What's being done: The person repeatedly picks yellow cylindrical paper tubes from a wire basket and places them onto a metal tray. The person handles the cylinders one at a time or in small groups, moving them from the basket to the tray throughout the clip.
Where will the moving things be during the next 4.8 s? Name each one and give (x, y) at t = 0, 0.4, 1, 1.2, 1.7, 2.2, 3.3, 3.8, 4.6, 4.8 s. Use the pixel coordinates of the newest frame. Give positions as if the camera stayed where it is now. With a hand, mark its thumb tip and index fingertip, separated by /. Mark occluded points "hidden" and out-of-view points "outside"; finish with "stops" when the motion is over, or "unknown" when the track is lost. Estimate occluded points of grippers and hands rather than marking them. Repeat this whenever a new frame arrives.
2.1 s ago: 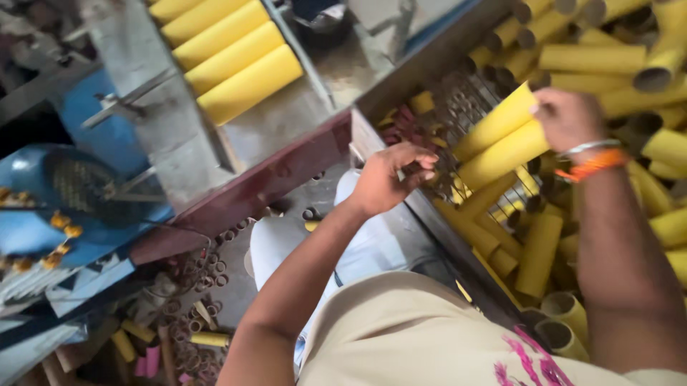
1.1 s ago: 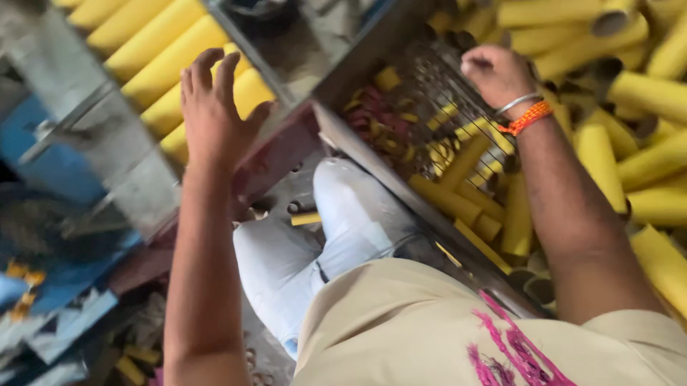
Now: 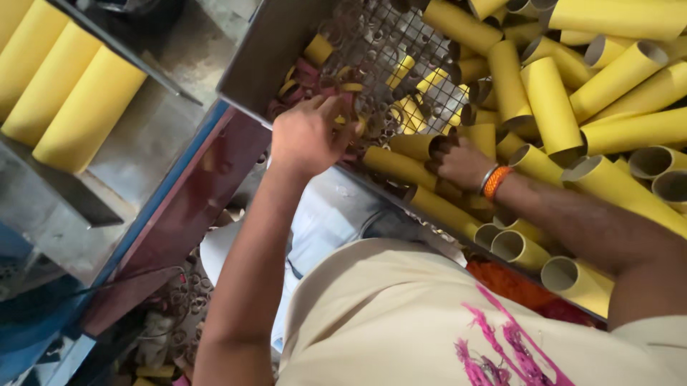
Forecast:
pair of yellow paper tubes: (421, 150) (371, 76) (134, 132) (116, 151) (86, 152) stops
pair of yellow paper tubes: hidden hidden hidden hidden hidden (426, 70) (236, 96) (152, 114) (67, 146) (67, 146)
left hand: (356, 130)/(346, 105) (282, 160)/(257, 123) (87, 204)/(16, 177) (151, 191)/(49, 135) (243, 165)/(201, 109) (357, 161)/(345, 125) (183, 247)/(176, 248) (117, 254)/(75, 253) (256, 165)/(201, 106) (341, 169)/(321, 117)
right hand: (442, 172)/(432, 168) (433, 63)/(413, 72) (132, 88)/(98, 66) (128, 110)/(87, 106) (434, 91)/(437, 64) (446, 56)/(444, 25) (285, 25)/outside (182, 35)/(150, 2) (408, 114)/(405, 107) (411, 163)/(408, 146)

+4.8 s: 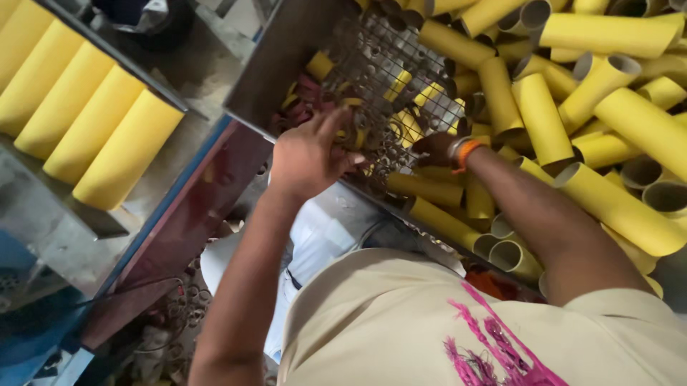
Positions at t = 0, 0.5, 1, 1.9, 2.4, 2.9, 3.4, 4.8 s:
yellow paper tube: hidden hidden (379, 106) (106, 132) stops
yellow paper tube: hidden hidden (446, 98) (271, 163) (168, 157) (132, 144) stops
pair of yellow paper tubes: hidden hidden hidden hidden hidden (396, 129) (402, 147) (318, 176)
left hand: (357, 158)/(339, 108) (357, 146)/(344, 130) (360, 163)/(334, 101) (251, 200)/(188, 151) (189, 173)/(145, 131) (320, 137)/(299, 106) (341, 127)/(329, 106) (256, 196)/(222, 145)
right hand: (416, 163)/(413, 148) (406, 199)/(405, 175) (442, 94)/(437, 7) (294, 169)/(304, 95) (355, 119)/(360, 87) (403, 124)/(415, 98) (391, 123)/(399, 101) (316, 136)/(307, 129)

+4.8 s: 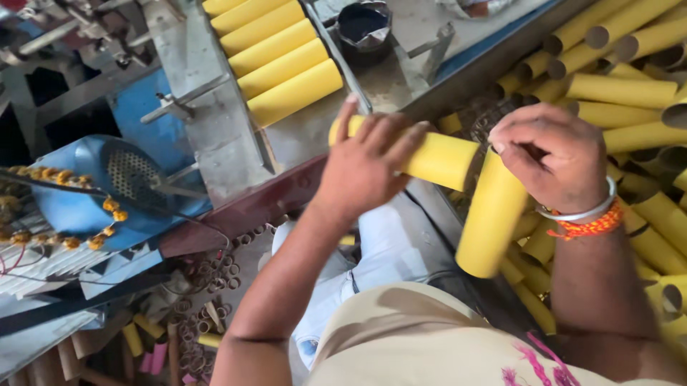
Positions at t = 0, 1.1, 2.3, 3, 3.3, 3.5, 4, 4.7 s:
pair of yellow paper tubes: (456, 180) (325, 127) (287, 54) stops
pair of yellow paper tubes: hidden hidden (529, 164) (468, 73) (317, 99) (314, 104) (289, 63) (289, 63)
left hand: (404, 172)/(416, 119) (350, 135)/(359, 88) (496, 189)/(495, 164) (380, 141)/(376, 147) (348, 134)/(308, 69) (332, 140)/(310, 82) (487, 171)/(486, 143) (485, 180)/(481, 162)
right hand: (507, 139)/(508, 130) (547, 154)/(561, 144) (536, 198)/(546, 181) (537, 65)/(562, 40) (351, 66)/(349, 57) (390, 89)/(387, 78) (519, 196)/(522, 182) (522, 188)/(506, 187)

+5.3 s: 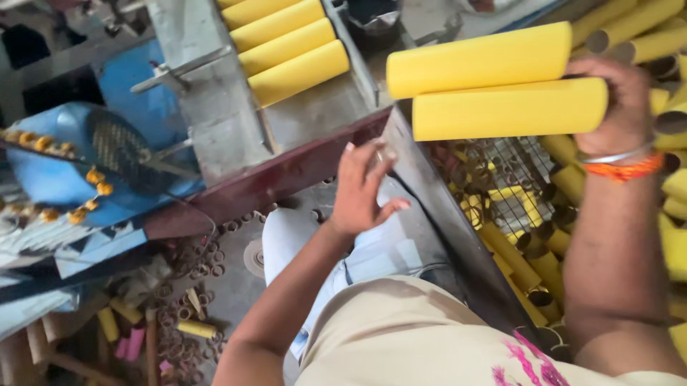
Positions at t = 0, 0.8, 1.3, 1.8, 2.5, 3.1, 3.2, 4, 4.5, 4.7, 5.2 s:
pair of yellow paper tubes: (494, 86) (345, 94) (304, 85) (295, 53) stops
pair of yellow paper tubes: hidden hidden hidden hidden hidden (473, 74) (408, 79) (310, 79) stops
pair of yellow paper tubes: hidden hidden hidden hidden hidden hidden hidden hidden (563, 174) (561, 175) (548, 165)
left hand: (411, 202)/(392, 153) (318, 97)/(286, 41) (299, 131)/(285, 62) (469, 181)/(476, 136) (470, 176)/(467, 144) (349, 156)/(353, 156) (299, 124)/(288, 101) (340, 128)/(327, 64) (472, 189)/(470, 160) (471, 189)/(468, 163) (465, 183)/(462, 163)
right hand: (563, 78)/(565, 72) (382, 80)/(374, 69) (505, 87)/(500, 79) (463, 171)/(454, 147) (479, 174)/(466, 165) (549, 54)/(562, 27) (471, 50)/(481, 18) (523, 117)/(535, 104) (504, 238)/(509, 212) (544, 208)/(560, 192) (572, 168)/(576, 152)

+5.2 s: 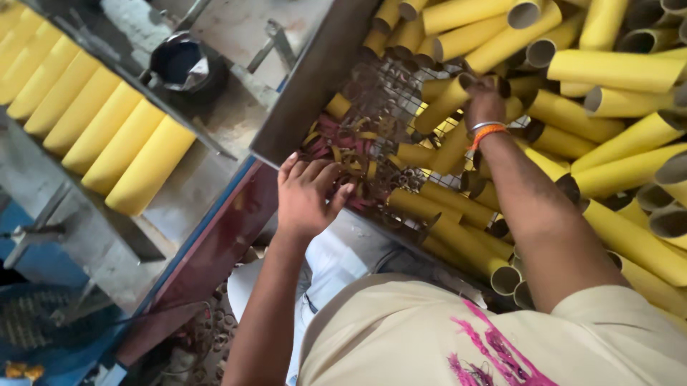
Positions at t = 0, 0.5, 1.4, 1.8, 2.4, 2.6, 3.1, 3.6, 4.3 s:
pair of yellow paper tubes: (444, 102) (342, 71) (176, 170) (121, 164) stops
pair of yellow paper tubes: hidden hidden hidden hidden hidden hidden hidden (358, 126) (156, 165)
left hand: (349, 185)/(338, 167) (306, 213)/(300, 194) (204, 196)/(141, 150) (283, 179)/(255, 134) (352, 176)/(338, 155) (347, 174)/(337, 155) (340, 178)/(330, 164) (271, 200)/(251, 173) (200, 202)/(82, 146)
right hand: (466, 94)/(461, 78) (399, 39)/(394, 31) (197, 122)/(196, 114) (397, 136)/(400, 128) (402, 172)/(391, 134) (406, 190)/(384, 177) (424, 216)/(415, 206) (368, 108)/(364, 76) (136, 130)/(145, 113)

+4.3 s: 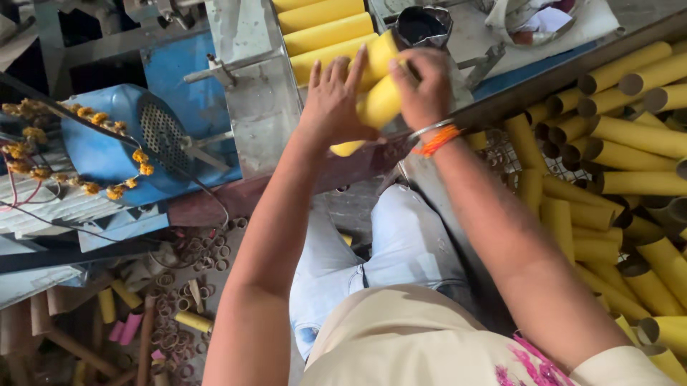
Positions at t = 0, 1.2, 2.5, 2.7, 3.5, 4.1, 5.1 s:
pair of yellow paper tubes: (365, 94) (337, 54) stops
pair of yellow paper tubes: hidden hidden (418, 99) (374, 101) (336, 81) stops
pair of yellow paper tubes: hidden (612, 201) (612, 201) (612, 201) (612, 201) (581, 221) (453, 105)
left hand: (381, 141)/(357, 47) (512, 203)/(509, 177) (336, 116)/(315, 85) (370, 140)/(334, 66) (501, 189)/(508, 144) (504, 190)/(502, 169) (332, 149)/(336, 151)
right hand: (398, 62)/(407, 55) (469, 213)/(482, 188) (480, 82)/(476, 62) (422, 84)/(413, 65) (542, 205)/(555, 191) (531, 216)/(533, 199) (511, 81)/(520, 64)

